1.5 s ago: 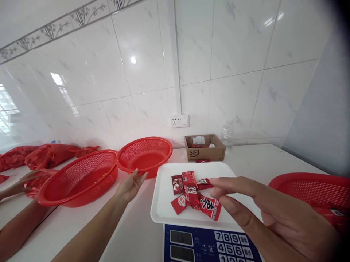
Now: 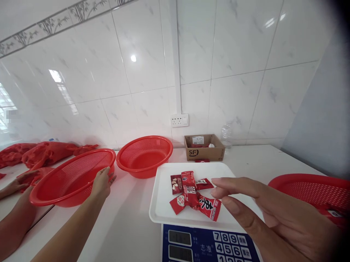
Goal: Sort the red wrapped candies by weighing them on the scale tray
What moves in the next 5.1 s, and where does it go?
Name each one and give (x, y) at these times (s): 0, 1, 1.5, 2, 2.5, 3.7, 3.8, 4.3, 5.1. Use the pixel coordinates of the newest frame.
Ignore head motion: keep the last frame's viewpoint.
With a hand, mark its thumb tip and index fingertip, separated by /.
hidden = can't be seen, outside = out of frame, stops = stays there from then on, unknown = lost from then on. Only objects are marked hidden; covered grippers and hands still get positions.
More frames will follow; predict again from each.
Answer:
dark red candy packet with white label: (190, 191) (190, 191) (190, 192) (191, 192) (194, 192) (197, 193) (197, 193) (199, 194) (195, 192)
left hand: (110, 168)/(109, 168) (187, 217)/(187, 198) (181, 216)/(184, 201) (185, 213)/(185, 198) (189, 207)/(199, 190) (193, 191)/(194, 185) (194, 192)/(195, 186) (196, 194)/(197, 192) (191, 190)/(194, 192)
right hand: (222, 200)/(210, 187) (206, 195)/(194, 177) (205, 201)/(191, 175) (205, 200)/(191, 176) (206, 202)/(191, 176) (199, 193)/(202, 204) (199, 192)/(206, 206) (199, 192)/(208, 207) (193, 197)/(202, 207)

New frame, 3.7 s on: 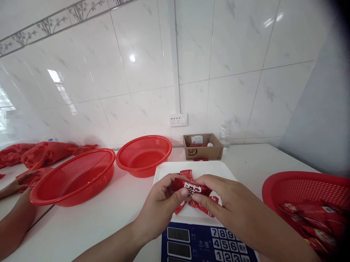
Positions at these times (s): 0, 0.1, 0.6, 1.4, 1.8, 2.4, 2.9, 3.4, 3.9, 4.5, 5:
dark red candy packet with white label: (192, 188) (193, 189) (194, 189) (190, 187) (181, 179) (165, 165) (162, 171) (159, 175) (157, 176) (160, 177) (155, 170)
left hand: (190, 188)/(191, 183) (191, 189)/(192, 184) (193, 191)/(194, 189) (188, 187)/(191, 189) (171, 169)/(187, 192) (175, 180)/(171, 163) (172, 180)/(178, 176) (174, 182)/(178, 182) (173, 182)/(176, 183) (177, 183)/(181, 183) (168, 175)/(169, 176)
right hand: (196, 190)/(198, 200) (195, 189)/(203, 202) (196, 189)/(204, 203) (190, 194)/(198, 203) (192, 184)/(206, 203) (181, 173)/(182, 181) (179, 178)/(183, 187) (181, 180)/(184, 191) (180, 181)/(184, 193) (179, 176)/(180, 185) (177, 182)/(178, 187)

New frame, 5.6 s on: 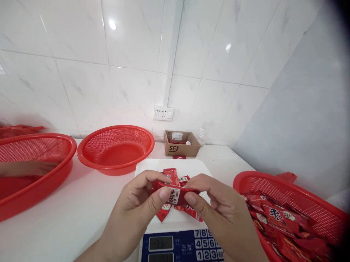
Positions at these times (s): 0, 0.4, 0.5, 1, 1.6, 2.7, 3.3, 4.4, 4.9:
dark red candy packet with white label: (173, 194) (174, 195) (174, 196) (173, 198) (177, 201) (177, 185) (179, 196) (178, 204) (179, 204)
left hand: (167, 187)/(170, 183) (164, 190)/(169, 188) (163, 190)/(168, 190) (165, 189)/(170, 191) (180, 202)/(180, 202) (165, 195)/(169, 188) (167, 202)/(170, 185) (177, 208)/(180, 206) (174, 204)/(174, 203)
right hand: (186, 194)/(183, 197) (187, 196)/(185, 194) (188, 197)/(187, 196) (189, 198)/(187, 200) (184, 207)/(181, 197) (190, 196)/(188, 187) (187, 194)/(186, 189) (186, 210)/(182, 206) (186, 210)/(185, 203)

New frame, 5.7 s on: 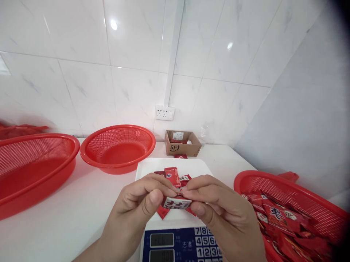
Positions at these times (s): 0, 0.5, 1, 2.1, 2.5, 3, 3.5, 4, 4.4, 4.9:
dark red candy packet with white label: (177, 202) (178, 201) (178, 196) (178, 194) (179, 193) (180, 197) (181, 197) (180, 197) (177, 191) (177, 194)
left hand: (160, 191)/(173, 197) (169, 196)/(180, 200) (173, 198)/(181, 193) (175, 198)/(174, 186) (173, 195)/(174, 190) (174, 198)/(175, 194) (176, 199)/(180, 201) (172, 195)/(175, 198) (173, 188)/(173, 190) (183, 198)/(186, 198)
right hand: (190, 204)/(184, 198) (181, 206)/(179, 203) (186, 201)/(181, 194) (189, 194)/(187, 189) (189, 199)/(188, 192) (187, 201)/(189, 198) (183, 200)/(185, 204) (183, 199)/(182, 199) (183, 194)/(181, 195) (186, 193)/(187, 203)

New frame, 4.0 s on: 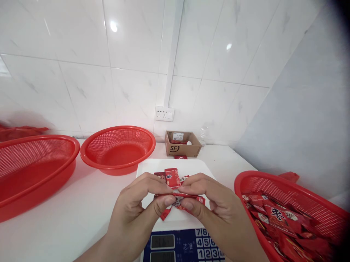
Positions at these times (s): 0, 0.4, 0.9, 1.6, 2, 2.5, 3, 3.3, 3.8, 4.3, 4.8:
dark red candy packet with white label: (179, 197) (176, 191) (176, 195) (186, 205) (188, 205) (189, 208) (184, 201) (180, 208) (182, 201) (180, 202) (179, 200)
left hand: (172, 196)/(175, 199) (172, 189)/(173, 190) (182, 199)/(186, 198) (190, 215)/(188, 221) (189, 210)/(180, 226) (182, 209)/(179, 222) (178, 197)/(172, 216) (170, 195)/(169, 219) (180, 203)/(191, 200) (179, 203)/(192, 210) (179, 200)/(186, 197)
right hand: (182, 199)/(181, 199) (183, 194)/(181, 195) (185, 193)/(186, 203) (184, 193)/(187, 204) (193, 187)/(201, 205) (198, 196)/(203, 213) (187, 195)/(188, 212) (184, 202)/(194, 222) (184, 196)/(183, 214) (183, 202)/(183, 216) (180, 200)/(182, 216)

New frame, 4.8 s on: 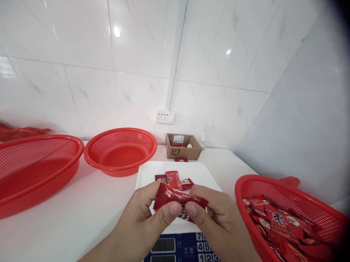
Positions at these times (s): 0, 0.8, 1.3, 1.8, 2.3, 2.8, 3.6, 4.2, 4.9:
dark red candy packet with white label: (181, 202) (175, 199) (183, 201) (190, 211) (193, 218) (195, 214) (192, 218) (185, 219) (184, 210)
left hand: (181, 201)/(188, 199) (185, 202)/(186, 202) (189, 210)/(197, 201) (196, 221)/(196, 227) (201, 229)/(206, 233) (198, 222)/(201, 233) (198, 228)/(208, 221) (205, 237)/(200, 239) (195, 218)/(197, 216)
right hand: (182, 202)/(184, 218) (182, 194)/(178, 192) (193, 191)/(192, 199) (186, 211)/(174, 188) (185, 232)/(169, 192) (195, 222)/(174, 186) (187, 233)/(169, 195) (196, 212)/(175, 191) (190, 202)/(174, 182)

